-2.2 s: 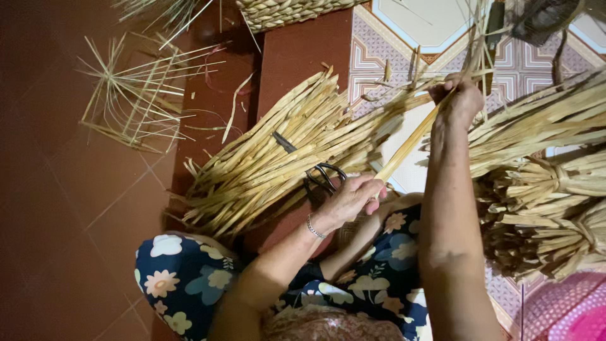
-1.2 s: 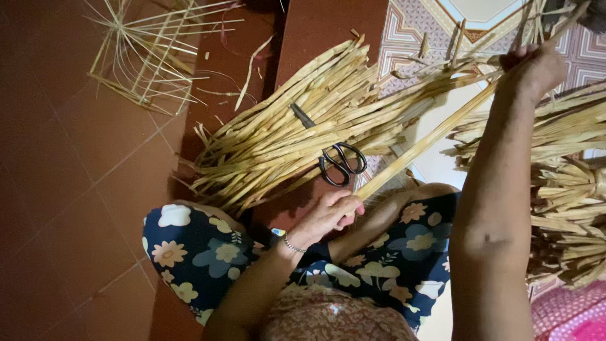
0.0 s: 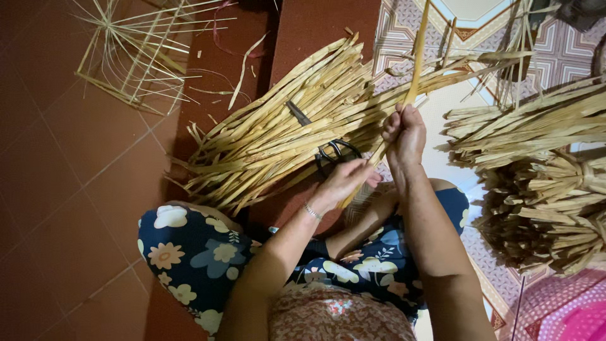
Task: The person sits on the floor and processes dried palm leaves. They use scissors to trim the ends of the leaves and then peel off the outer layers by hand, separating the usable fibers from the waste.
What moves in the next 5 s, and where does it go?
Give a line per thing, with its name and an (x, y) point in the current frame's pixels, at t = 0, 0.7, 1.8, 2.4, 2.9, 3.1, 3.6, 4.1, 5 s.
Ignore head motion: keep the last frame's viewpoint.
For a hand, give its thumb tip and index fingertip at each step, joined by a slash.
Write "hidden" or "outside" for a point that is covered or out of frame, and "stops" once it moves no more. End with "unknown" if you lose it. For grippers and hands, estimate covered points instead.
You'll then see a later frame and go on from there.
long dried palm leaf strip: (407, 106) (415, 111) (532, 123) outside hidden hidden hidden hidden hidden
long dried palm leaf strip: hidden hidden hidden hidden (389, 116) (396, 105) (362, 128) (333, 144) (336, 154)
left hand: (371, 167)/(375, 173) (375, 179)/(377, 190) (348, 168)/(351, 164) (311, 142)/(312, 139) (321, 148)/(324, 143) (324, 154)/(322, 143) (295, 143)/(305, 127) (271, 132)/(282, 115) (280, 128)/(290, 125)
right hand: (410, 105)/(399, 109) (424, 101)/(416, 107) (569, 115)/(561, 114) outside (387, 122)/(378, 128) (390, 105)/(393, 111) (364, 130)/(374, 119) (328, 149)/(320, 135) (325, 152)/(323, 149)

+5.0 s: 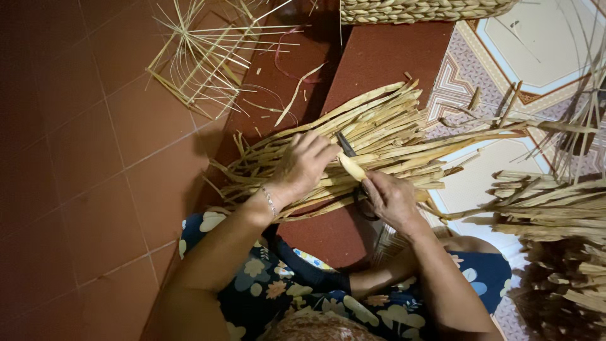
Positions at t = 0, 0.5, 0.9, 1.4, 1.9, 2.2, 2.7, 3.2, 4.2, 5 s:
long dried palm leaf strip: (377, 184) (380, 181) (384, 178) (384, 187) (381, 187) (396, 167) (382, 173) (372, 176) (371, 183) (367, 175)
left hand: (327, 149)/(338, 148) (347, 173)/(342, 162) (352, 183)/(349, 183) (367, 198)/(369, 172) (360, 179)/(364, 178) (330, 157)/(338, 154) (338, 177)/(341, 145) (333, 170)/(341, 161) (364, 194)/(359, 186) (354, 171)/(357, 173)
right hand: (364, 179)/(363, 176) (370, 177)/(371, 173) (376, 174)/(376, 171) (371, 187)/(372, 171) (364, 185)/(368, 177) (389, 179)/(396, 154) (386, 178)/(388, 171) (376, 180)/(375, 178) (375, 183)/(374, 176) (368, 177)/(374, 171)

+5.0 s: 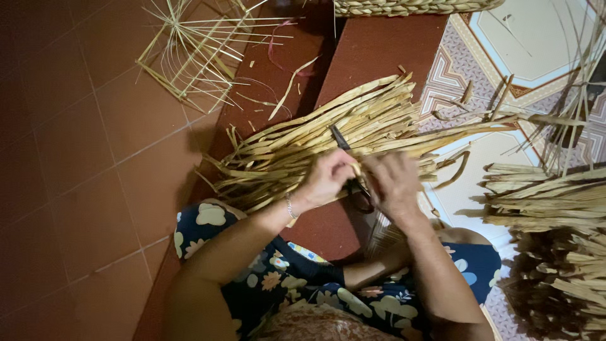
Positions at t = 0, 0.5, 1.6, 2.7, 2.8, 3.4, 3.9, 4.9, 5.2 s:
long dried palm leaf strip: (365, 170) (409, 153) (472, 161) (454, 186) (453, 185) (457, 181) (493, 167) hidden hidden
left hand: (351, 166)/(354, 168) (349, 188)/(356, 172) (431, 201)/(428, 215) (370, 257)/(370, 266) (368, 257)/(369, 264) (378, 247)/(376, 261) (341, 237)/(337, 237) (409, 181)/(414, 175) (354, 171)/(352, 167)
right hand: (366, 172)/(372, 166) (433, 137)/(414, 132) (492, 135)/(488, 145) (525, 134)/(505, 144) (525, 131)/(505, 143) (509, 134)/(495, 146) (560, 131)/(558, 118) (564, 162)/(556, 161) (458, 137)/(452, 141)

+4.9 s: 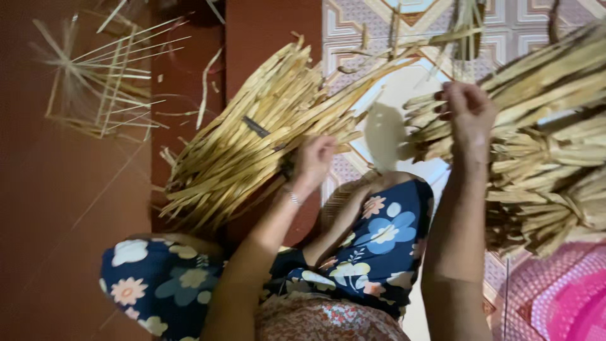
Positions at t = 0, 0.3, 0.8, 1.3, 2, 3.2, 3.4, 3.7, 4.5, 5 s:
long dried palm leaf strip: hidden hidden (331, 110) (329, 112) (280, 144) (284, 147) (283, 156) (291, 150) (287, 154) (286, 159)
left hand: (334, 147)/(336, 141) (282, 155)/(279, 152) (278, 165)/(280, 158) (251, 151)/(251, 141) (245, 150)/(239, 130) (243, 152)/(248, 146) (234, 146)/(240, 137) (267, 162)/(270, 167) (278, 170)/(277, 163) (285, 167)/(282, 151)
right hand: (452, 85)/(448, 86) (359, 91)/(357, 96) (339, 99)/(337, 102) (339, 112)/(338, 110) (293, 150)/(282, 130) (296, 145)/(293, 143) (292, 158)/(288, 156) (297, 145)/(296, 144) (287, 152)/(286, 150) (289, 158)/(283, 151)

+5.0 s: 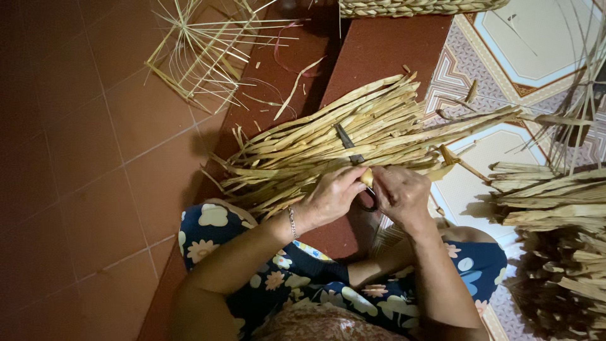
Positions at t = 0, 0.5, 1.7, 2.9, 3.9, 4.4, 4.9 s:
long dried palm leaf strip: (371, 176) (368, 181) (384, 166) (369, 168) (368, 172) (367, 177) (364, 177)
left hand: (365, 183)/(368, 167) (358, 185)/(359, 180) (344, 167)/(353, 149) (338, 157)/(342, 154) (357, 181)/(353, 179) (364, 184)/(368, 166) (361, 170)/(360, 171)
right hand: (376, 176)/(374, 168) (374, 187)/(368, 173) (394, 174)/(397, 163) (375, 171)/(375, 168) (377, 169)/(376, 167) (372, 176)/(372, 167) (366, 178)/(366, 170)

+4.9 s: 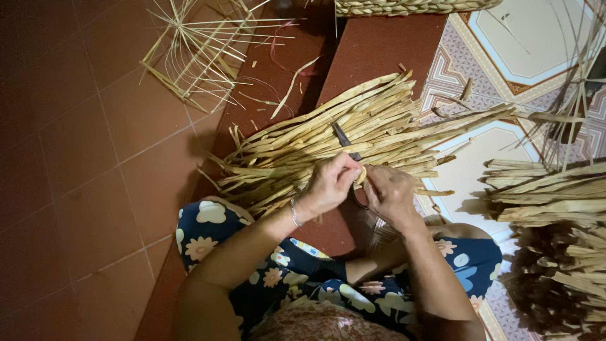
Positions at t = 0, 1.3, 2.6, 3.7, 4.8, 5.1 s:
long dried palm leaf strip: (362, 176) (367, 164) (356, 165) (363, 176) (469, 169) (455, 160)
left hand: (358, 169)/(357, 170) (336, 164)/(339, 157) (343, 166)/(341, 159) (360, 179)/(360, 171) (349, 184)/(350, 188) (390, 195)/(393, 177)
right hand: (364, 177)/(364, 169) (379, 167)/(374, 169) (363, 172)/(365, 169) (369, 178)/(368, 171) (520, 137)/(515, 135) (506, 137)/(498, 134)

